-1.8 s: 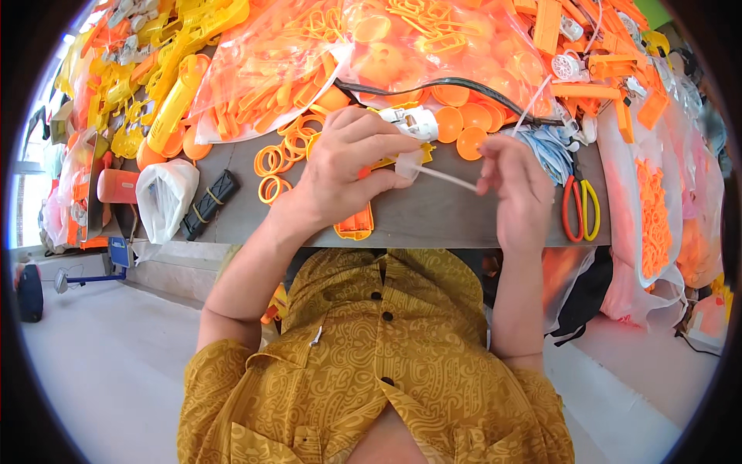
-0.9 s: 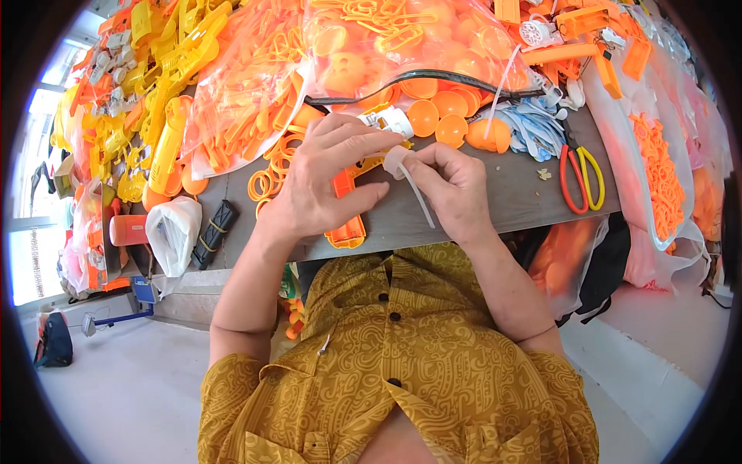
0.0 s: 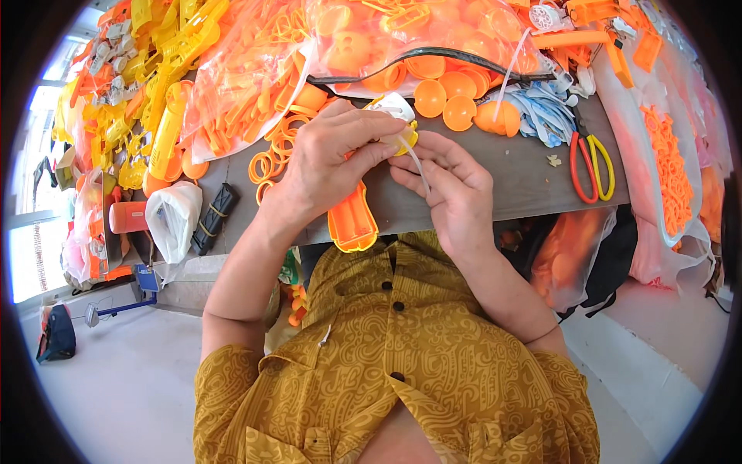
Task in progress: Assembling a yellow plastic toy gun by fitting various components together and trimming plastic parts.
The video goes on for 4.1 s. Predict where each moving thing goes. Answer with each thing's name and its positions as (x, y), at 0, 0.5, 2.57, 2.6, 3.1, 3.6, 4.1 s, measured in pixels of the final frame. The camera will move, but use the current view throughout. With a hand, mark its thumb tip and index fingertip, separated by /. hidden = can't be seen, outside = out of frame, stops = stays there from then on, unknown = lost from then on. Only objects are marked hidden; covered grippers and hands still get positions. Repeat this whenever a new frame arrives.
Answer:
yellow toy gun body with orange insert and white motor: (352, 195) (349, 189) (373, 152) stops
orange ring trigger: hidden hidden hidden hidden hidden (629, 113) (399, 203)
clear plastic tube with cap: (415, 160) (407, 161) (434, 156) stops
left hand: (392, 148)/(400, 126) (382, 139)/(386, 122) (299, 173)/(296, 139) (298, 175)/(293, 140) (335, 208)/(320, 179) (382, 212)/(369, 169) (399, 187)/(392, 191)
right hand: (428, 159)/(414, 135) (421, 171)/(409, 138) (661, 125)/(662, 120) (659, 125)/(661, 121) (658, 126)/(661, 127) (651, 114)/(632, 106) (420, 199)/(419, 189)

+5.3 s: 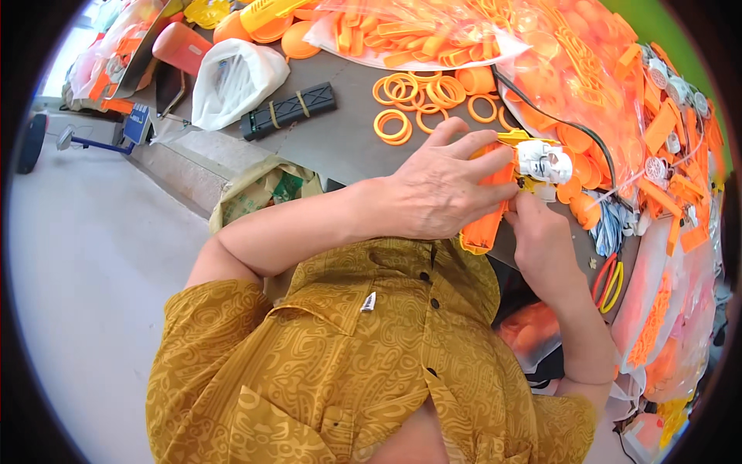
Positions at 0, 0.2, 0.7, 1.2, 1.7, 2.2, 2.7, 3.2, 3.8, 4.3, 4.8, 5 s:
yellow toy gun shell half: (269, 9) (269, 9) (269, 9) (269, 9) (269, 9) (269, 9) (269, 9) outside (457, 89) (466, 149) (504, 150) (509, 152)
black battery holder with rubber bands: (289, 110) (289, 110) (300, 83) (492, 66) (498, 76) (358, 52) (324, 97) (310, 101) stops
left hand: (493, 209)/(514, 195) (480, 190)/(505, 166) (312, 101)/(301, 66) (492, 64)/(481, 33) (492, 98)/(481, 34) (346, 36)/(352, 11) (315, 112)/(316, 71) (295, 2)/outside (426, 168)/(496, 193) (469, 213)/(471, 85) (489, 173)/(526, 117) (496, 173)/(536, 126)
right hand: (511, 216)/(516, 210) (514, 212)/(515, 205) (459, 264)/(482, 209) (449, 255)/(466, 208) (439, 250)/(460, 207) (428, 237)/(441, 203) (420, 249)/(441, 209) (439, 246)/(474, 210) (597, 239)/(552, 176) (459, 285)/(457, 265) (534, 233)/(526, 229) (544, 220)/(536, 211)

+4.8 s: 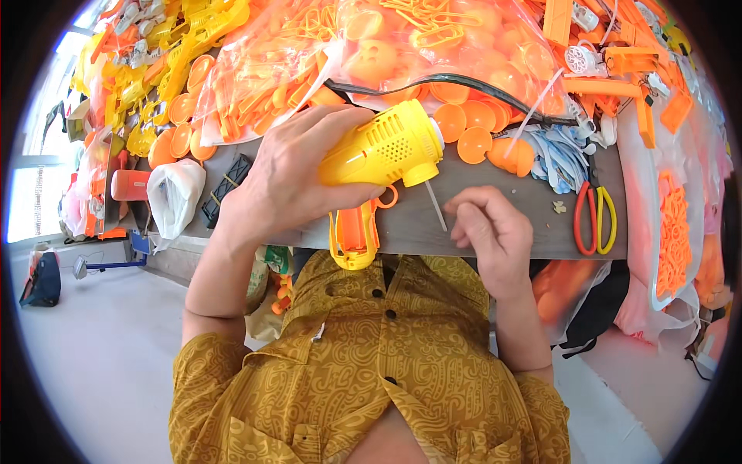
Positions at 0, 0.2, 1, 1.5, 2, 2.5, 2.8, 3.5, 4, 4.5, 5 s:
yellow toy gun body with orange insert and white motor: (357, 220) (357, 220) (359, 215) (358, 218) (355, 219) (357, 229) (371, 232) (382, 243) (370, 256) (377, 245) (375, 243)
yellow toy gun shell half: (380, 151) (390, 149) (390, 153) (388, 152) (384, 155) (381, 161) (386, 165) (358, 278) (348, 291) (369, 279) (362, 275)
orange ring trigger: (386, 196) (386, 196) (386, 196) (386, 198) (381, 200) (381, 207) (391, 211) hidden hidden hidden hidden
clear plastic tube with cap: (435, 203) (435, 203) (435, 205) (433, 204) (431, 206) (423, 212) (419, 216) hidden hidden hidden hidden
left hand: (367, 183)/(369, 113) (376, 179)/(388, 113) (376, 183)/(382, 121) (376, 180)/(378, 120) (370, 183)/(375, 125) (373, 189)/(371, 132) (380, 197)/(362, 136) (360, 308)/(378, 217) (358, 314)/(372, 230) (354, 322)/(387, 221) (343, 315)/(381, 216)
right hand: (458, 213)/(451, 212) (466, 194)/(456, 189) (447, 185)/(448, 170) (446, 182)/(449, 153) (442, 178)/(446, 150) (411, 171)/(428, 132) (417, 174)/(436, 132) (408, 311)/(423, 223) (396, 312)/(404, 217) (417, 298)/(418, 196) (413, 307)/(403, 190)

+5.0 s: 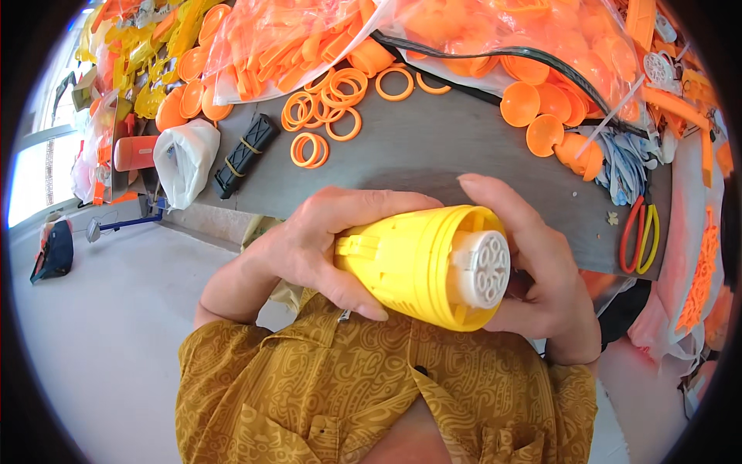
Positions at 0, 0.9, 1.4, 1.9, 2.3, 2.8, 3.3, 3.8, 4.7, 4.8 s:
yellow toy gun body with orange insert and white motor: (420, 232) (412, 238) (468, 265) (456, 233) (468, 235) (448, 124) (333, 160) (315, 144) (295, 162) (280, 186)
yellow toy gun shell half: (406, 278) (400, 282) (451, 313) (423, 277) (442, 280) (439, 187) (290, 152) (273, 155) (249, 179) (241, 207)
orange ring trigger: hidden hidden hidden hidden hidden hidden (368, 175) (355, 152) (323, 167) (306, 206)
clear plastic tube with cap: hidden hidden hidden hidden hidden hidden (423, 112) (364, 66) (306, 91) (297, 135)
left hand: (379, 319)/(432, 205) (395, 301)/(419, 217) (415, 296)/(445, 196) (277, 189)/(397, 127) (419, 297)/(416, 159) (420, 273)/(470, 115) (281, 219)/(330, 101) (287, 208)/(306, 95) (259, 229)/(305, 112) (252, 256)/(296, 115)
right hand: (458, 317)/(466, 181) (460, 348)/(490, 183) (440, 328)/(512, 257) (422, 306)/(549, 264) (426, 303)/(534, 228) (444, 253)/(495, 61) (415, 267)/(441, 200) (410, 250)/(454, 221) (402, 268)/(388, 174) (362, 314)/(383, 193)

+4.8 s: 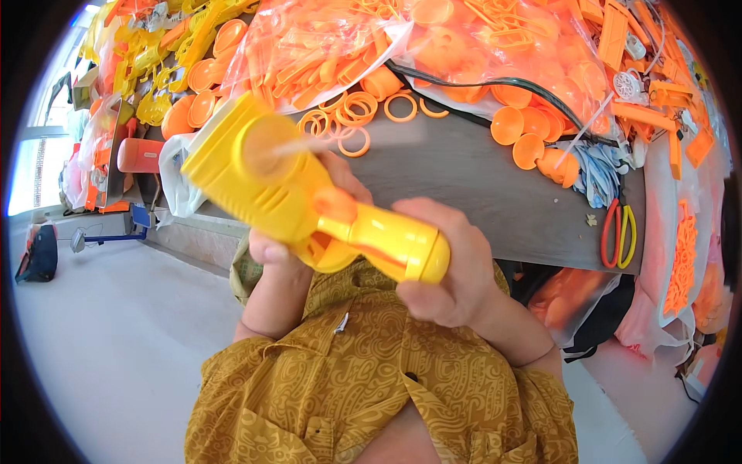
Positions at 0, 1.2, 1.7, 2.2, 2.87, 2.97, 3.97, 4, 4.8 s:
yellow toy gun body with orange insert and white motor: (311, 186) (338, 108) (466, 153) (458, 197) (442, 179) (442, 177) (384, 206) (382, 207) (378, 200)
yellow toy gun shell half: (272, 203) (290, 107) (465, 193) (438, 211) (427, 216) (426, 214) (366, 238) stops
orange ring trigger: (334, 205) (311, 61) hidden hidden hidden hidden hidden hidden hidden
clear plastic tube with cap: (330, 142) hidden hidden hidden hidden hidden (364, 145) (361, 146) (353, 148)
left hand: (275, 254)/(323, 126) (244, 102)/(305, 64) (417, 206)/(429, 140) (439, 234)/(459, 143) (388, 210)/(392, 141) (395, 204)/(407, 134) (342, 243)/(371, 193) (341, 247)/(371, 196) (329, 237)/(355, 174)
right hand: (386, 303)/(403, 196) (416, 143)/(397, 124) (484, 225)/(457, 117) (437, 243)/(458, 152) (417, 211)/(468, 157) (416, 207)/(462, 160) (391, 212)/(409, 175) (389, 213)/(406, 177) (384, 216)/(397, 162)

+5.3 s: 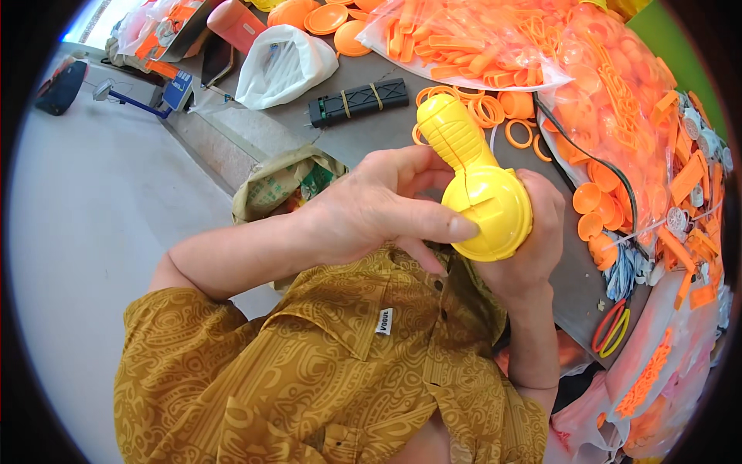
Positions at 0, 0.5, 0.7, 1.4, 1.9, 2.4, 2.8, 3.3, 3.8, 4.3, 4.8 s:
yellow toy gun body with orange insert and white motor: (492, 188) (486, 180) (484, 177) (481, 162) (459, 163) (434, 164) (410, 176) (481, 173) (481, 154) (543, 211) (519, 231)
yellow toy gun shell half: (464, 209) (460, 196) (457, 193) (453, 176) (426, 179) (400, 179) (376, 195) (439, 215) (441, 188) (515, 229) (494, 252)
left hand: (478, 221)/(476, 170) (473, 223)/(470, 163) (473, 217)/(467, 158) (470, 202)/(453, 148) (433, 189)/(423, 148) (402, 217)/(406, 169) (380, 223)/(395, 171) (454, 199)/(443, 140) (428, 191)/(462, 139) (473, 280)/(491, 176) (497, 236)/(503, 146)
right hand: (467, 211)/(529, 173) (458, 205)/(523, 168) (453, 202)/(520, 166) (440, 203)/(512, 159) (432, 188)/(499, 153) (428, 184)/(463, 156) (423, 186)/(415, 165) (426, 211)/(475, 173) (440, 192)/(490, 168) (482, 251)/(584, 204) (489, 324)/(596, 237)

